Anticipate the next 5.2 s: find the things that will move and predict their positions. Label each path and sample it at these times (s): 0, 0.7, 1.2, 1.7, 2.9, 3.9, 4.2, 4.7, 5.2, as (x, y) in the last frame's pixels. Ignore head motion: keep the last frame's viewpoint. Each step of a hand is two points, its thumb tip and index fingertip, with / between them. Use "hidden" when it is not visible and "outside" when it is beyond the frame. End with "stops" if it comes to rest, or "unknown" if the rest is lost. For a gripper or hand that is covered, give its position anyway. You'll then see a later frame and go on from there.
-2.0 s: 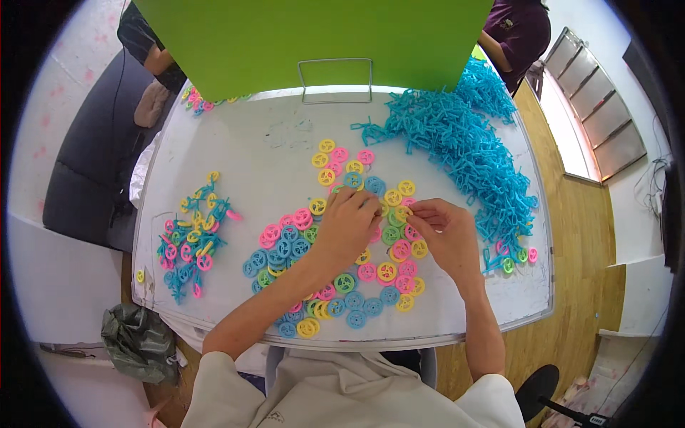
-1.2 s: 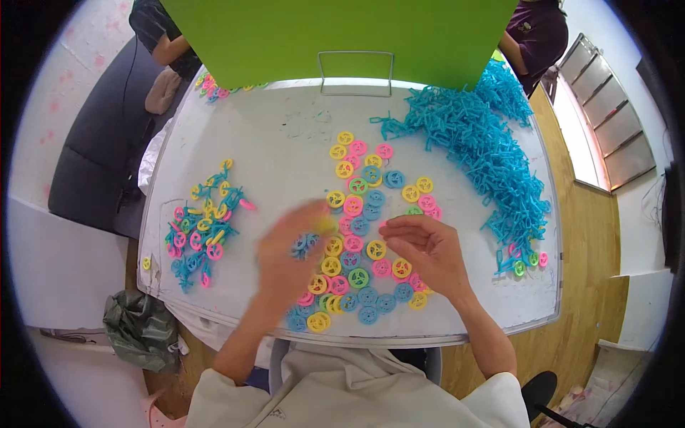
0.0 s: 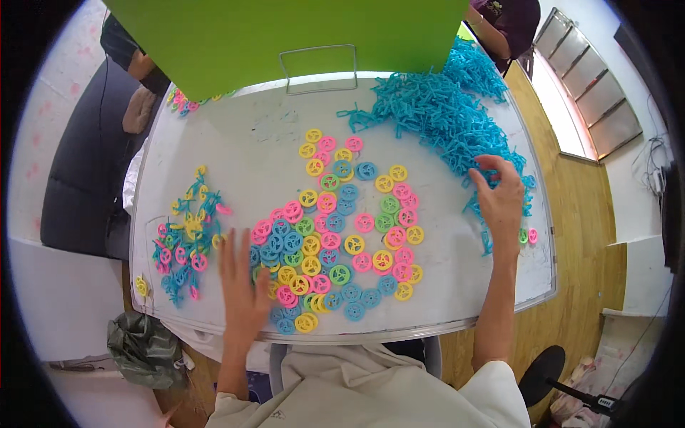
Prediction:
teal plastic toy bike frame: hidden hidden hidden hidden (386, 208) (388, 224) (388, 224) (381, 218) (378, 214)
left hand: (255, 269)/(244, 238) (292, 278)/(270, 243) (322, 297)/(316, 264) (339, 288)/(351, 270) (350, 211)/(358, 201) (362, 222)/(359, 211) (361, 223)/(358, 213) (350, 210)/(357, 197) (350, 211)/(355, 199)
right hand: (480, 170)/(485, 157) (461, 161)/(464, 153) (476, 151)/(481, 146) (473, 152)/(480, 139) (376, 211)/(373, 208) (372, 218)/(370, 211) (372, 218)/(371, 213) (372, 224)/(373, 209) (372, 214)/(372, 214)

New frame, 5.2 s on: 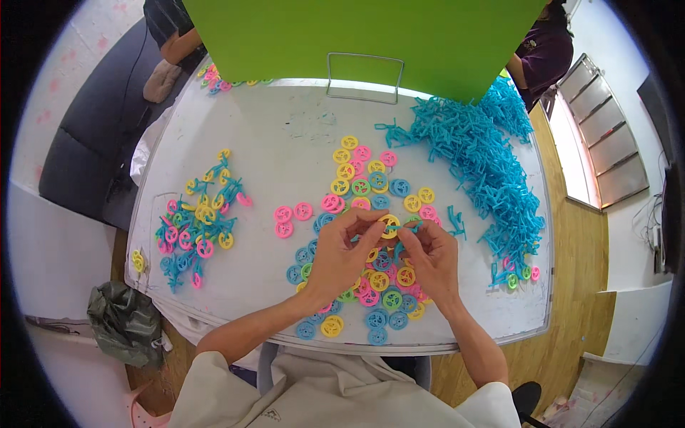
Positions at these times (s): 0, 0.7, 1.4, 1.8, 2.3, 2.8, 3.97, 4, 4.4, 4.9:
yellow plastic wheel: (390, 226) (381, 227) (384, 230) (428, 259) (432, 251) hidden hidden hidden hidden (268, 188)
teal plastic toy bike frame: (405, 232) (392, 248) (400, 236) (417, 231) (409, 233) (406, 236) (408, 235) (409, 235) (404, 241) (260, 171)
yellow plastic wheel: hidden hidden hidden (366, 252) (375, 227) (372, 229) (390, 236) (390, 237) (382, 238) hidden
left hand: (381, 225)/(386, 214) (371, 223)/(375, 215) (375, 221)/(383, 213) (372, 245)/(370, 235) (376, 225)/(370, 222) (372, 222)/(369, 222) (370, 236)/(384, 225) (371, 236)/(385, 225) (365, 234)/(376, 227) (241, 168)/(255, 157)
right hand: (400, 231)/(398, 231) (395, 231)/(395, 238) (395, 245)/(394, 231) (414, 236)/(417, 224) (405, 240)/(406, 231) (398, 244)/(404, 237) (402, 236)/(396, 237) (402, 235)/(396, 236) (397, 243)/(403, 243) (466, 217)/(462, 203)

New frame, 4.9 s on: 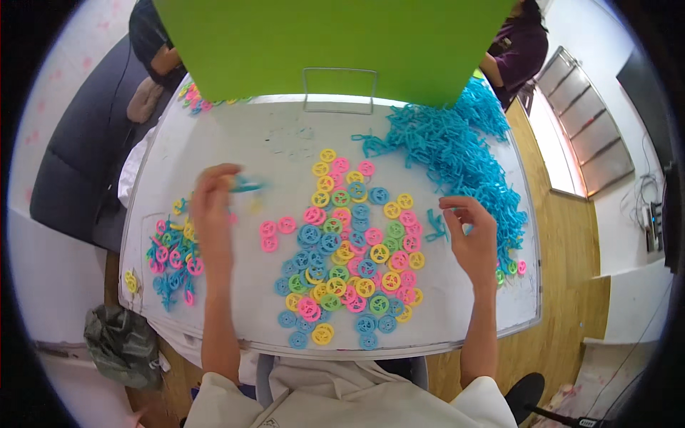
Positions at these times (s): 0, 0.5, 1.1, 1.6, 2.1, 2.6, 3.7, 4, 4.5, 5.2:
teal plastic toy bike frame: (436, 225) (432, 226) (434, 209) (388, 256) (384, 253) (386, 241) (394, 240) (391, 244) (404, 227) (410, 237)
pink plastic wheel: (287, 225) (287, 225) (293, 227) (358, 245) (356, 248) (364, 245) (372, 239) (367, 241) (392, 246) hidden
pink plastic wheel: (269, 229) (269, 229) (269, 229) (269, 229) (269, 229) (269, 229) (269, 229) (269, 229) (269, 229) (328, 227)
left hand: (225, 185)/(239, 175) (229, 198)/(230, 190) (292, 223)/(289, 213) (360, 243)/(357, 239) (356, 248)/(354, 245) (357, 245)/(371, 228) (361, 244)/(372, 233) (360, 249)/(371, 232) (356, 238)/(349, 215) (338, 228)/(332, 219)
right hand: (447, 218)/(442, 206) (436, 237)/(440, 219) (433, 217)/(434, 202) (391, 260)/(377, 244) (383, 261)/(375, 248) (381, 248)/(379, 236) (388, 241)/(387, 235) (391, 246)/(391, 236) (407, 230)/(401, 214) (398, 232)/(381, 227)

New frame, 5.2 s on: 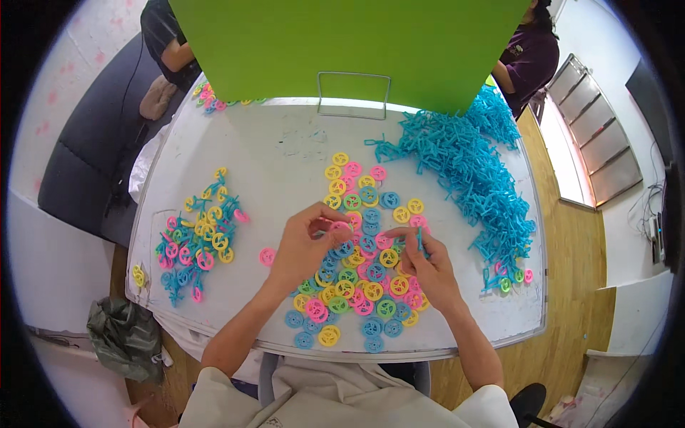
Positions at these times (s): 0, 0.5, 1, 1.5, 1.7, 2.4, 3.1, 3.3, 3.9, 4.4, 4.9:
teal plastic toy bike frame: (420, 242) (390, 253) (387, 271) (389, 255) (389, 256) (367, 248) (223, 202) hidden hidden hidden hidden
pink plastic wheel: (339, 230) (364, 252) (372, 251) (370, 248) (368, 249) (356, 238) hidden hidden hidden hidden hidden
pink plastic wheel: (268, 257) (268, 257) (268, 257) (268, 257) (268, 257) (268, 257) (268, 257) (268, 257) (355, 245) (354, 250) (357, 252)
left hand: (348, 231)/(343, 222) (371, 247)/(365, 247) (369, 247)/(370, 240) (368, 242)/(374, 233) (365, 244)/(370, 236) (349, 224)/(356, 222) (231, 213)/(228, 198) (262, 260)/(261, 243) (364, 239)/(362, 236) (370, 244)/(362, 245) (370, 247)/(363, 247)
right hand: (408, 237)/(391, 232) (380, 260)/(380, 249) (383, 251)/(382, 239) (383, 257)/(384, 248) (379, 257)/(383, 248) (384, 258)/(387, 241) (493, 203)/(499, 196) (506, 195)/(506, 192) (399, 254)/(394, 248) (383, 258)/(384, 240) (382, 262)/(385, 243)

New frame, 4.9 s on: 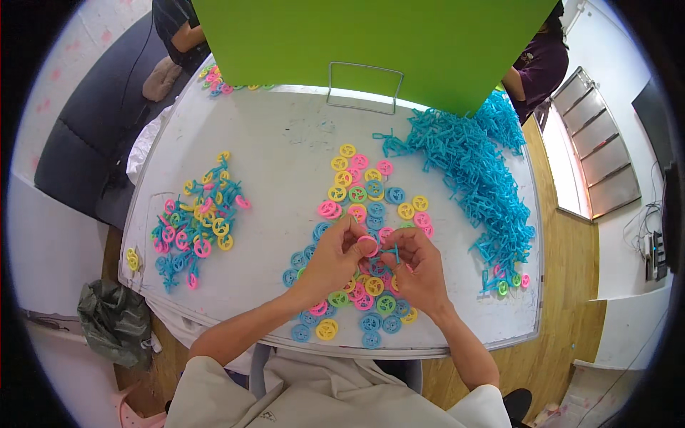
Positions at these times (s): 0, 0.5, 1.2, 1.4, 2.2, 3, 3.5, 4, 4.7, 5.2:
pink plastic wheel: (367, 245) (373, 238) (376, 243) (374, 242) (375, 243) (370, 249) (371, 246) (371, 245) (403, 246) (425, 247)
teal plastic toy bike frame: (390, 253) (390, 248) (395, 247) (395, 246) (393, 242) (391, 252) (391, 250) (389, 240) (380, 259) (401, 241)
left hand: (372, 242)/(366, 241) (369, 232)/(376, 223) (369, 239)/(375, 229) (368, 240)/(375, 230) (372, 245)/(376, 234) (363, 249)/(365, 241) (361, 249)/(364, 242) (370, 251)/(373, 237) (360, 222)/(365, 222) (325, 214)/(321, 201)
right hand: (383, 258)/(387, 239) (385, 250)/(386, 238) (385, 250)/(386, 243) (384, 248)/(385, 243) (392, 248)/(394, 237) (390, 255)/(383, 253) (390, 257)/(383, 253) (392, 251)/(390, 245) (378, 273)/(379, 247) (398, 245)/(405, 229)

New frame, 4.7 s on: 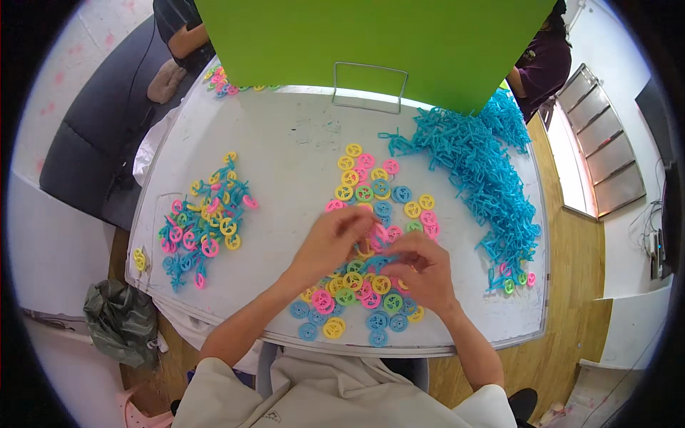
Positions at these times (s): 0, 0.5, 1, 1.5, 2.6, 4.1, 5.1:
pink plastic wheel: (410, 245) (432, 246) (421, 258) (419, 259) hidden hidden hidden
teal plastic toy bike frame: (387, 258) (409, 239) (393, 245) (393, 251) (403, 246) hidden hidden
pink plastic wheel: (335, 207) (333, 201) (369, 233) (370, 240) (385, 246) hidden hidden
teal plastic toy bike frame: hidden hidden hidden hidden hidden (489, 248) (450, 202)
left hand: (367, 221)/(373, 221) (333, 214)/(329, 201) (368, 226)/(363, 223) (372, 239)/(368, 234) (364, 241)/(380, 235) (188, 204)/(188, 191) (421, 257)/(427, 246)
right hand: (385, 272)/(386, 245) (406, 243)/(413, 227) (398, 254)/(397, 239) (396, 257)/(394, 245) (396, 251)/(389, 245) (491, 256)/(500, 245) (462, 200)/(452, 197)

